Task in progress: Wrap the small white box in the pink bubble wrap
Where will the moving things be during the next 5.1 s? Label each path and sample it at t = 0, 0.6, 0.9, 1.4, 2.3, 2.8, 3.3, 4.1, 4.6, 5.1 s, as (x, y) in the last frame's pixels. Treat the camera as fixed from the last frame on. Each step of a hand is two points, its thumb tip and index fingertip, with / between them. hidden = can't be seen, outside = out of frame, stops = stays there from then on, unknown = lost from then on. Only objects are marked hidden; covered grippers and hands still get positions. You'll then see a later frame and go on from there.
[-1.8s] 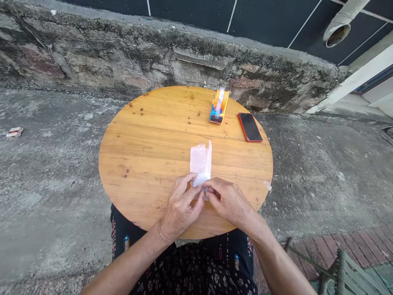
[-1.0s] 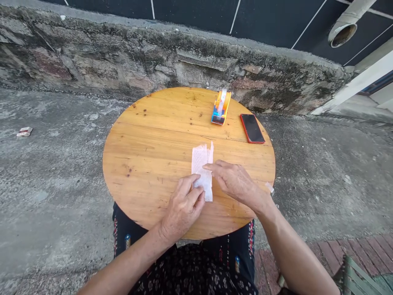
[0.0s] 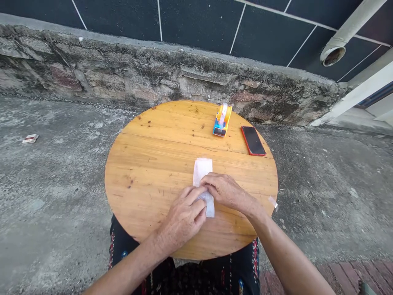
left hand: (202, 204)/(208, 208) (203, 203)/(209, 207) (202, 203)/(207, 207) (202, 202)/(206, 205) (204, 203)/(208, 204) (200, 210)/(208, 203) (198, 207)/(209, 202) (187, 197)/(206, 187) (189, 197)/(207, 183) (200, 194)/(210, 178)
right hand: (208, 185)/(201, 189) (209, 184)/(202, 187) (209, 184)/(202, 189) (215, 199)/(206, 189) (208, 208)/(205, 191) (205, 217)/(209, 191) (203, 215)/(204, 194) (206, 208)/(204, 192) (204, 202)/(203, 186) (203, 193)/(203, 186)

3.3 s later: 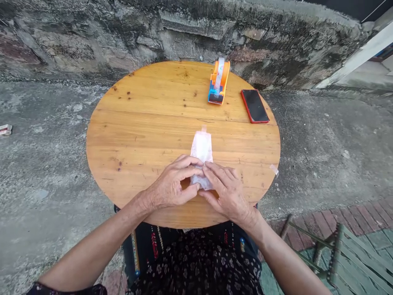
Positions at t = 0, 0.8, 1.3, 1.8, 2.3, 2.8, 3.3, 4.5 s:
small white box: hidden hidden (201, 168) (201, 161) (202, 163) (203, 162) (201, 153) (202, 156)
left hand: (196, 183)/(208, 176) (184, 174)/(204, 161) (185, 174)/(204, 156) (197, 169)/(207, 151) (196, 170)/(204, 155) (199, 169)/(205, 155) (197, 155)/(199, 146) (196, 160)/(200, 151)
right hand: (202, 189)/(202, 169) (205, 182)/(201, 167) (202, 177)/(200, 161) (201, 168)/(200, 161) (211, 154)/(208, 162) (200, 173)/(200, 156) (199, 163)/(198, 157) (199, 159)/(197, 156)

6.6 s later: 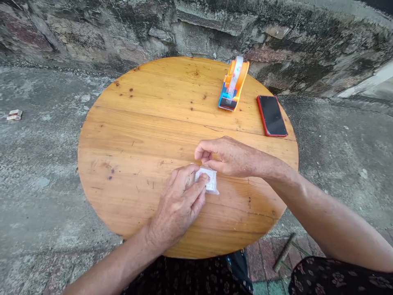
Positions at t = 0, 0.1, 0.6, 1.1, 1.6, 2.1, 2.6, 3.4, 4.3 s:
pink bubble wrap sheet: (209, 180) (208, 180) (207, 180) (207, 180) (207, 182) (208, 180) (208, 186) (202, 180) (202, 174)
small white box: (208, 180) (208, 180) (206, 179) (206, 180) (206, 180) (206, 179) (205, 183) (203, 179) (203, 174)
left hand: (200, 187)/(210, 176) (200, 186)/(210, 176) (200, 186)/(207, 176) (199, 186)/(205, 175) (199, 186)/(203, 179) (200, 186)/(204, 178) (199, 186)/(204, 179) (191, 193)/(190, 175) (147, 262)/(153, 250)
right hand: (207, 162)/(201, 163) (206, 162)/(201, 164) (205, 163)/(199, 165) (207, 170)/(203, 174) (217, 181)/(201, 177) (226, 175)/(204, 167) (221, 182)/(197, 172) (222, 203)/(225, 184) (242, 277)/(231, 280)

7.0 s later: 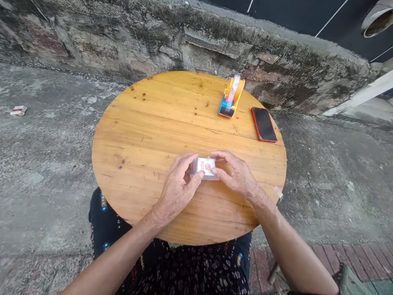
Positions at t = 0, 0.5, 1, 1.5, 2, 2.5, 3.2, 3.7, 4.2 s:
small white box: (206, 168) (206, 168) (206, 168) (205, 168) (206, 168) (206, 169) (205, 175) (204, 187) (204, 188)
left hand: (201, 172)/(200, 156) (199, 172)/(199, 156) (200, 172)/(199, 156) (200, 173)/(199, 156) (200, 173)/(199, 156) (200, 173)/(201, 158) (198, 185)/(204, 173) (200, 187)/(201, 173) (200, 188)/(204, 180)
right hand: (213, 169)/(211, 156) (210, 166)/(208, 158) (208, 160)/(207, 161) (208, 163)/(206, 159) (208, 158)/(208, 162) (210, 150)/(209, 154) (213, 142)/(213, 147) (216, 133)/(218, 139) (215, 131)/(215, 136)

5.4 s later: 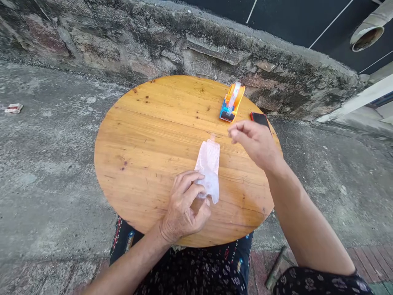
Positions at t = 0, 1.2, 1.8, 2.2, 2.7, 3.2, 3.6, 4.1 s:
pink bubble wrap sheet: (208, 171) (221, 177) (214, 174) (215, 172) (220, 175) (213, 193) (208, 189) (203, 189)
left hand: (204, 200)/(208, 196) (200, 184)/(201, 174) (204, 147)/(202, 152) (201, 148)/(197, 151) (204, 169)/(199, 170) (170, 168)/(166, 173) (184, 178)/(182, 171) (181, 168)/(181, 158)
right hand: (231, 133)/(228, 136) (248, 169)/(243, 173) (225, 152)/(223, 156) (242, 158)/(242, 165) (232, 184)/(232, 184) (244, 253)/(237, 251) (233, 201)/(231, 188) (232, 174)/(230, 161)

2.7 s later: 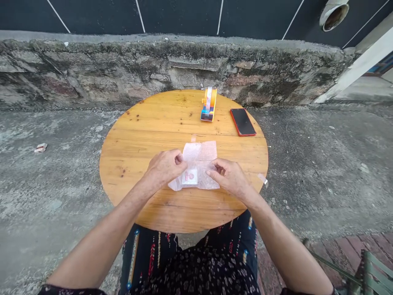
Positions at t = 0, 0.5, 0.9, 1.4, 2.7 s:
pink bubble wrap sheet: (198, 166) (193, 181) (192, 180) (191, 182) (189, 174)
small white box: (190, 176) (190, 176) (190, 176) (190, 176) (236, 160)
left hand: (184, 163)/(181, 165) (157, 168)/(156, 173) (169, 174)/(169, 169) (167, 167)/(169, 159) (162, 174)/(158, 157)
right hand: (208, 171)/(210, 172) (220, 225)/(213, 224) (214, 187)/(210, 175) (214, 165)/(213, 155) (235, 164)/(238, 147)

